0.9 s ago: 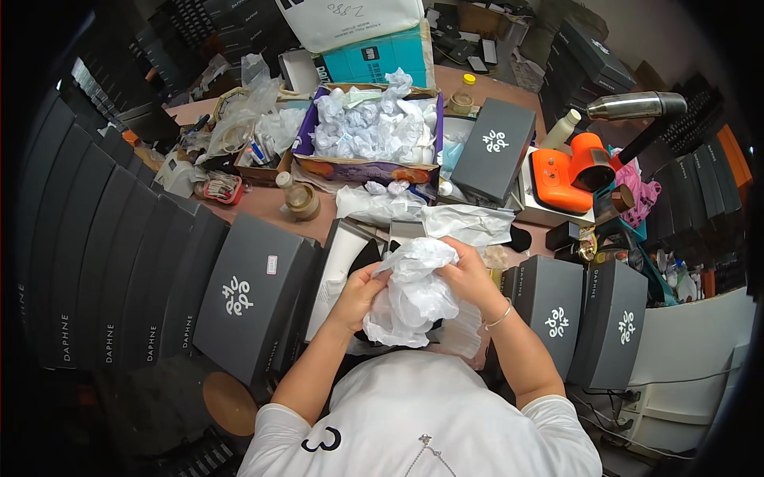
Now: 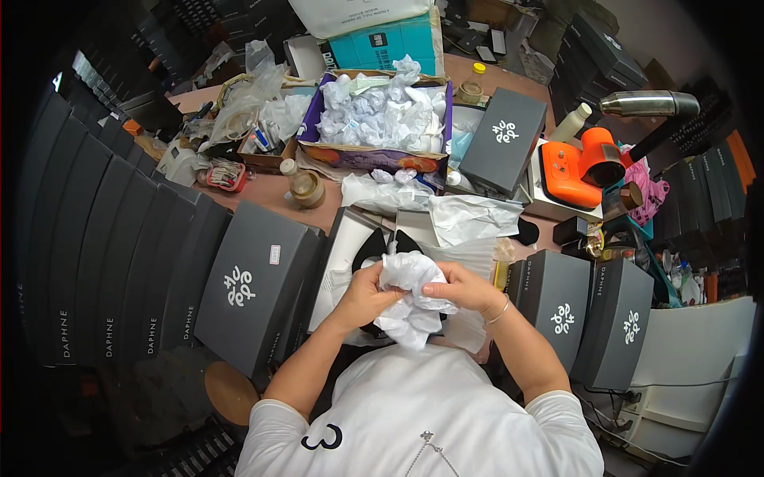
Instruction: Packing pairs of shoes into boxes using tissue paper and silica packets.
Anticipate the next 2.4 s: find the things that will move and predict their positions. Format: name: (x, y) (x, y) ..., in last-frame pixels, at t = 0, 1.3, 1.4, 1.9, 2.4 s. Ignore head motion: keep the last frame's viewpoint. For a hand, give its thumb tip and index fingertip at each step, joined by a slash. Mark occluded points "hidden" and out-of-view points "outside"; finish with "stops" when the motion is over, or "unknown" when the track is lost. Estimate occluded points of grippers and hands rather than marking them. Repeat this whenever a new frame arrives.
crumpled white tissue paper: (412, 298) (410, 288) (405, 292) (412, 314) (424, 315)
black pointed-toe shoe: (368, 256) (368, 256) (368, 256) (368, 256) (366, 279)
left hand: (406, 295)/(409, 276) (393, 295)/(397, 279) (392, 299)/(395, 285) (379, 313)/(385, 303) (364, 298)/(362, 289)
right hand: (425, 290)/(410, 272) (405, 289)/(399, 263) (402, 294)/(399, 263) (403, 328)/(409, 293) (418, 332)/(421, 310)

